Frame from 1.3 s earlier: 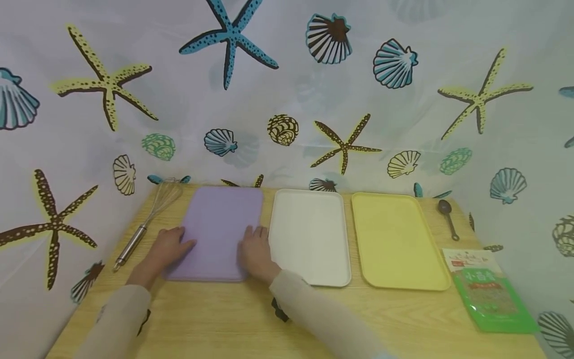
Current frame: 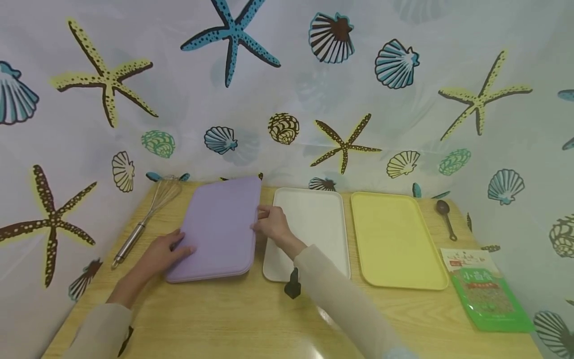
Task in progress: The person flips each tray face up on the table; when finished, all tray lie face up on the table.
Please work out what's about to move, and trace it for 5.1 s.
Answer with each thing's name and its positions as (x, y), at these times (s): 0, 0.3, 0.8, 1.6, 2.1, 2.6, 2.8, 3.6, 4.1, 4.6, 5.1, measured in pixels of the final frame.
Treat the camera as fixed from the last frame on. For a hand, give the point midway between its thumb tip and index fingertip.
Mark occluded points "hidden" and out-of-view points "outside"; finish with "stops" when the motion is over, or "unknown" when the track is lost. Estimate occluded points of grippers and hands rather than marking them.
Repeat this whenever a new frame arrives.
purple plastic tray: (219, 228) (220, 227) (220, 227) (224, 222) (228, 217) (226, 219) (223, 219) (215, 219) (203, 220) (196, 223) (194, 226)
left hand: (185, 235) (185, 249) (185, 262) (192, 262) (202, 253) (204, 234) (201, 232) (189, 230) (164, 228) (150, 228) (140, 233)
right hand: (244, 213) (245, 212) (242, 209) (238, 194) (234, 185) (223, 181) (218, 180) (231, 201) (233, 223) (231, 226) (228, 233)

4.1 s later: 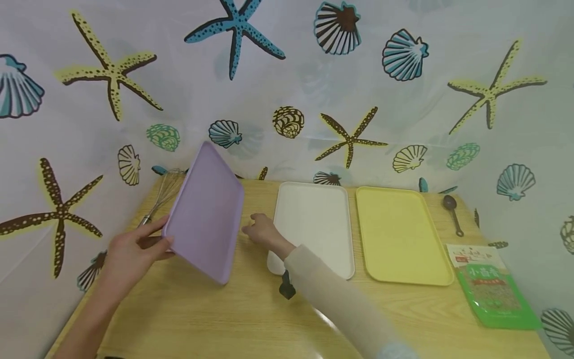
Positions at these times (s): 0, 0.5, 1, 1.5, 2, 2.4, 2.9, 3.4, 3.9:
purple plastic tray: (207, 214) (201, 217) (199, 220) (204, 227) (210, 228) stops
left hand: (169, 221) (155, 221) (146, 227) (147, 243) (152, 251) stops
right hand: (237, 217) (235, 220) (232, 227) (241, 225) (245, 221) (246, 221) (245, 219) (245, 218) (249, 213)

